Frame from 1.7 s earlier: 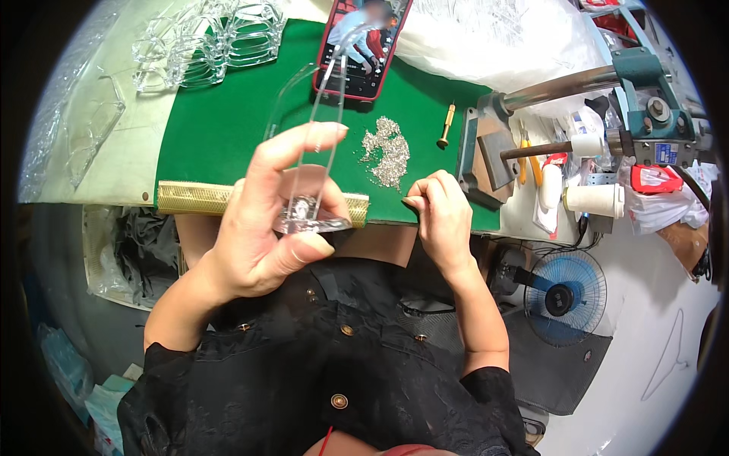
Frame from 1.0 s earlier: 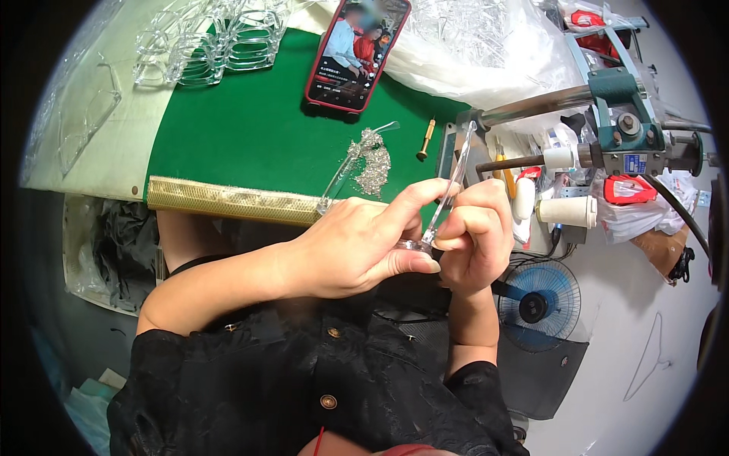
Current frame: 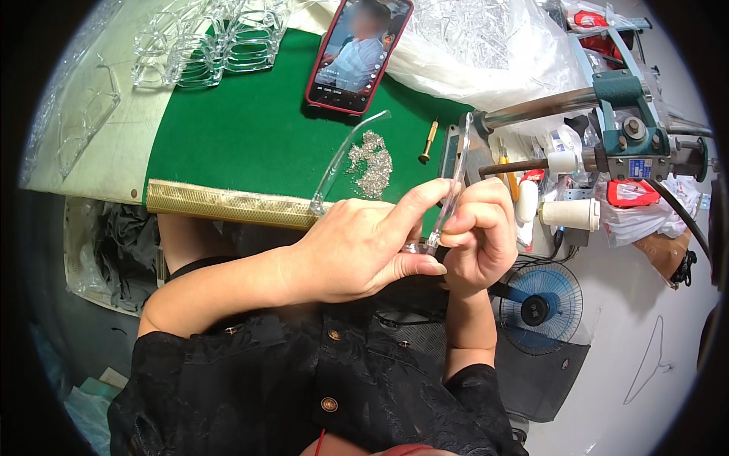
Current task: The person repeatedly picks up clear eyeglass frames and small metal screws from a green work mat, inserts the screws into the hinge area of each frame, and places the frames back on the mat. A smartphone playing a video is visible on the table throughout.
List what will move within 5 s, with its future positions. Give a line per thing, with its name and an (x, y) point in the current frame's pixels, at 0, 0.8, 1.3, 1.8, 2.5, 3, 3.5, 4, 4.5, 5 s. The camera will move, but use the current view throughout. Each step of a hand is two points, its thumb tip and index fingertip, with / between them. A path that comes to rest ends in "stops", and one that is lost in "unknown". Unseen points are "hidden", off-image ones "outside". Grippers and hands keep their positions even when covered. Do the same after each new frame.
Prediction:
clear eyeglass frame: (412, 239) (415, 238) (422, 232) (461, 205) (547, 182) (542, 173) (478, 163) (55, 189) (84, 131) (84, 131)
clear eyeglass frame: hidden hidden hidden hidden hidden hidden hidden hidden (182, 62) (145, 86)
left hand: (433, 276)/(442, 179) (437, 276)/(442, 180) (447, 260)/(448, 181) (478, 235)/(466, 150) (525, 192)/(511, 182) (531, 185)/(515, 177) (468, 192)/(468, 180) (47, 191)/(67, 182) (200, 73)/(199, 56) outside/(189, 4)
right hand: (433, 227)/(450, 221) (430, 230)/(450, 223) (438, 238)/(452, 215) (470, 215)/(472, 193) (566, 179)/(563, 177) (683, 255)/(690, 221) (614, 223)/(631, 216) (485, 201)/(494, 194) (463, 214)/(467, 213) (405, 203)/(404, 197)

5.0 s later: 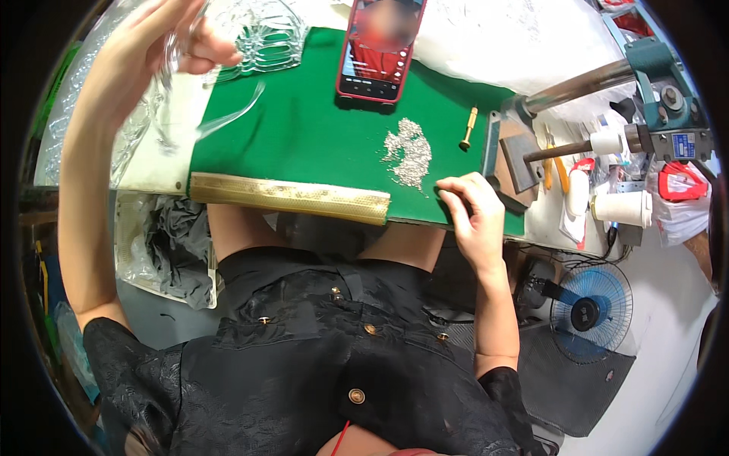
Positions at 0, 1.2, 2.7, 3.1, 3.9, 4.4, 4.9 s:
clear eyeglass frame: (177, 91) (288, 208) (436, 231) (436, 232) (450, 223) (518, 175) (583, 154)
left hand: outside/(206, 18) (320, 276)/(317, 153) unknown
right hand: (447, 193)/(445, 186) (429, 200)/(434, 193) (460, 239)/(475, 216) (463, 232)/(480, 214) (468, 240)/(492, 205) (546, 195)/(543, 156) (603, 159)/(594, 159)

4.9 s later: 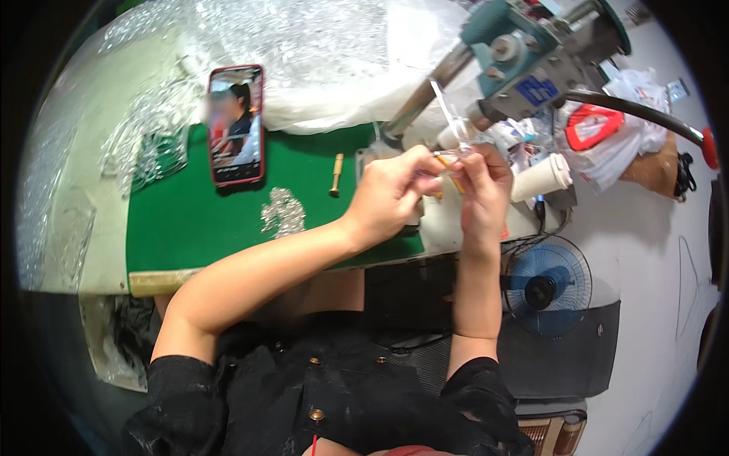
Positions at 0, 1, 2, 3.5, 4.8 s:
clear eyeglass frame: (447, 157) (454, 150) (144, 280) (213, 280) (302, 279)
black press lever with red knob: (644, 111) (616, 141) (627, 109) stops
left hand: (432, 178)/(435, 173) (443, 167)/(446, 160) (146, 286)/(143, 217) (231, 320)/(222, 218) (329, 303)/(317, 218)
right hand: (470, 153)/(461, 157) (653, 180)/(643, 152) (328, 244)/(323, 240) (329, 239)/(334, 239) (308, 266)/(323, 250)

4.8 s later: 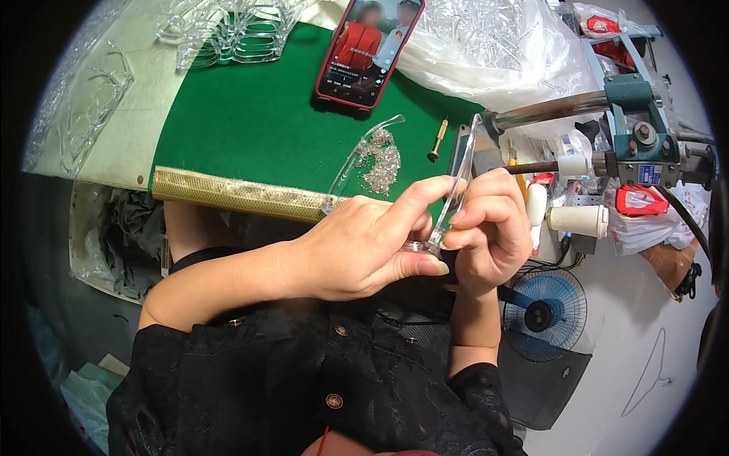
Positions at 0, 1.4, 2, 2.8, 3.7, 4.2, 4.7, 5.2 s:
clear eyeglass frame: (416, 239) (528, 186) (552, 176) (528, 172) (82, 126) (96, 108) (116, 87) (116, 87)
clear eyeglass frame: hidden hidden hidden hidden hidden hidden outside (230, 186)
left hand: (439, 274)/(444, 179) (513, 195)/(501, 181) (539, 186)/(526, 178) (510, 179)/(514, 171) (85, 161)/(82, 106) outside unknown
right hand: (438, 230)/(455, 217) (564, 192)/(552, 176) (580, 176)/(577, 174) (623, 218)/(640, 210) (473, 208)/(480, 207) (421, 204)/(417, 190) (399, 225)/(404, 200) (404, 200)/(406, 195)

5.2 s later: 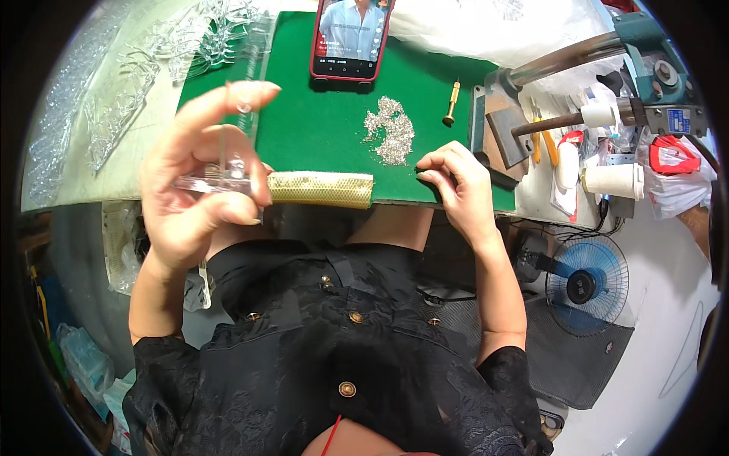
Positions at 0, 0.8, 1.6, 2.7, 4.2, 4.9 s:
clear eyeglass frame: (216, 180) (265, 196) (388, 200) (429, 207) (430, 193) (431, 189)
left hand: (250, 207)/(251, 83) (303, 251)/(301, 129) (406, 234)/(419, 118) (445, 235)/(464, 129) (456, 232)/(466, 120) (459, 229)/(467, 118)
right hand: (425, 172)/(426, 165) (424, 173)/(428, 168) (469, 168)/(474, 173) (453, 197)/(470, 185) (441, 276)/(465, 171) (446, 269)/(470, 165)

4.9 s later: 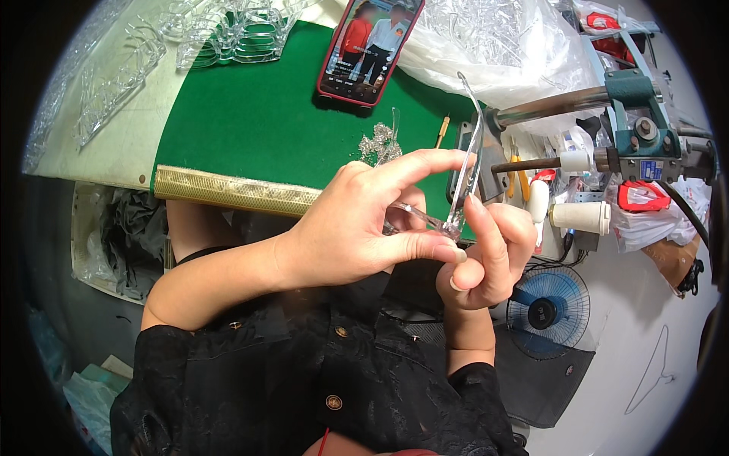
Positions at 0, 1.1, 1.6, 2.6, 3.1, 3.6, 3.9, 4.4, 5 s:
clear eyeglass frame: (426, 217) (430, 216) (427, 213) (427, 213) (471, 200) (554, 176) (558, 170) (555, 170) (448, 177)
black press lever with red knob: (685, 207) (685, 207) (685, 207) (685, 207) (685, 207) (685, 207) (685, 207) (689, 227) (683, 206)
left hand: (447, 255)/(463, 156) (445, 253)/(460, 156) (444, 250)/(457, 152) (444, 252)/(458, 156) (478, 228)/(503, 145) (534, 186)/(540, 182) (539, 179)/(542, 176) (542, 176)/(544, 173) (399, 216)/(474, 166)
right hand: (436, 289)/(464, 199) (454, 296)/(464, 191) (440, 281)/(460, 190) (459, 296)/(465, 189) (491, 219)/(489, 179) (570, 183)/(566, 173) (573, 173)/(568, 177) (682, 268)/(691, 239) (486, 194)/(491, 181)

